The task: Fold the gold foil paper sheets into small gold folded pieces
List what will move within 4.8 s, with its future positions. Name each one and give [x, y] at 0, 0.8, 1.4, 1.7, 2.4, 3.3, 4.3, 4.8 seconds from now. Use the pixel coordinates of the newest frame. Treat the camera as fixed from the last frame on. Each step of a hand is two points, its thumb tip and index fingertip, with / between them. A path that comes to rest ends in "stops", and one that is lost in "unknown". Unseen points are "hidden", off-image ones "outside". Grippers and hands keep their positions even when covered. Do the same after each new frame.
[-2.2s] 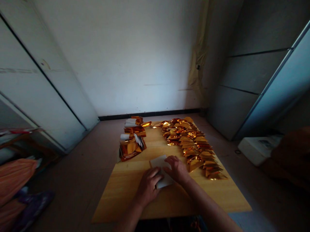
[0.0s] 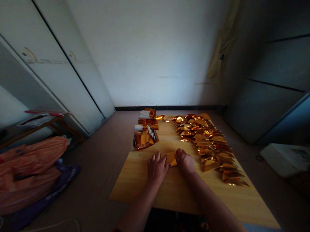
gold foil sheet with white backing: [170, 159] [170, 159] [170, 159] [170, 159] [173, 155] [173, 156] [171, 154] [171, 152]
left hand: [167, 163]/[167, 155] [168, 164]/[166, 154] [168, 164]/[166, 154] [168, 165]/[166, 154] [169, 160]/[169, 150] [163, 159]/[168, 150] [166, 160]/[167, 156] [164, 152]/[166, 148]
right hand: [177, 154]/[178, 155] [177, 153]/[177, 155] [177, 154]/[177, 154] [178, 154]/[177, 155] [173, 159]/[178, 149] [184, 155]/[180, 152] [177, 158]/[176, 160] [178, 152]/[177, 148]

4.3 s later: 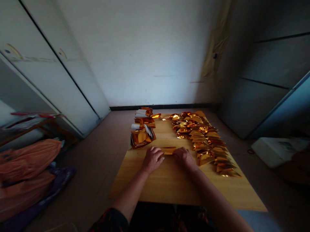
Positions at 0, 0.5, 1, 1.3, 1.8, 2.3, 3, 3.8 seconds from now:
left hand: [163, 157]/[165, 153] [161, 150]/[163, 145] [161, 150]/[163, 146] [161, 150]/[163, 147] [162, 150]/[163, 150] [164, 152]/[163, 152] [160, 153]/[163, 152] [163, 152]/[163, 151]
right hand: [174, 155]/[173, 157] [175, 149]/[174, 145] [175, 149]/[174, 148] [174, 149]/[174, 149] [175, 150]/[175, 150] [169, 151]/[175, 149] [178, 153]/[177, 152] [175, 153]/[175, 151]

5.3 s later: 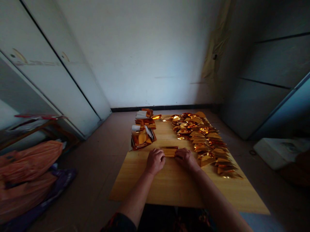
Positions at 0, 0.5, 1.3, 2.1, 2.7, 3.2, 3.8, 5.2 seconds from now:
left hand: [163, 157]/[165, 158] [163, 153]/[163, 154] [163, 152]/[161, 152] stops
right hand: [177, 157]/[175, 159] [176, 152]/[177, 154] [175, 151]/[177, 151] [175, 150]/[176, 149] [169, 153]/[174, 149] [174, 153]/[174, 151] [177, 151]/[175, 150] [177, 157]/[175, 148]

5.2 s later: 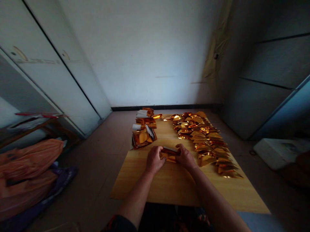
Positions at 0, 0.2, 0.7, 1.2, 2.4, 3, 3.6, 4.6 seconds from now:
gold foil sheet with white backing: [170, 153] [169, 154] [169, 155] [170, 158] [170, 159] [171, 159] [171, 159] [170, 163]
left hand: [163, 157]/[163, 150] [163, 156]/[163, 146] [162, 158]/[164, 156] [159, 161]/[165, 161] [166, 165]/[169, 161] [167, 162]/[169, 160] stops
right hand: [178, 157]/[176, 147] [176, 158]/[175, 153] [180, 159]/[175, 158] [179, 159]/[176, 160] [177, 164]/[168, 159] [178, 155]/[174, 149] [175, 153]/[173, 150] [171, 159]/[169, 158]

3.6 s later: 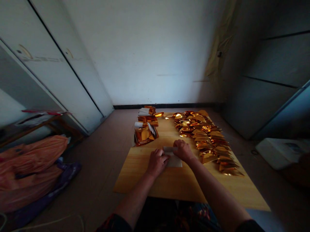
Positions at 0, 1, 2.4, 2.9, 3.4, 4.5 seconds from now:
right hand: [177, 150]/[174, 148] [173, 157]/[171, 155] [181, 160]/[177, 157] [175, 151]/[173, 152] [172, 152]/[173, 150] [178, 158]/[176, 158]

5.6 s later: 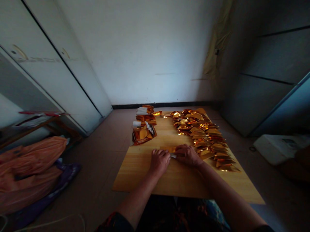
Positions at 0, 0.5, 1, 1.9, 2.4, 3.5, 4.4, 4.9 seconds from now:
left hand: [168, 158]/[170, 157] [167, 161]/[171, 157] [167, 162]/[172, 155] [170, 163]/[172, 159] [170, 164]/[172, 160] [166, 157]/[169, 155] [168, 155]/[168, 157] [165, 158]/[169, 158]
right hand: [177, 157]/[174, 155] [173, 152]/[175, 153] [172, 152]/[174, 153] [176, 151]/[174, 152] [176, 154]/[174, 152] [173, 158]/[170, 158] [173, 155]/[170, 156] unknown

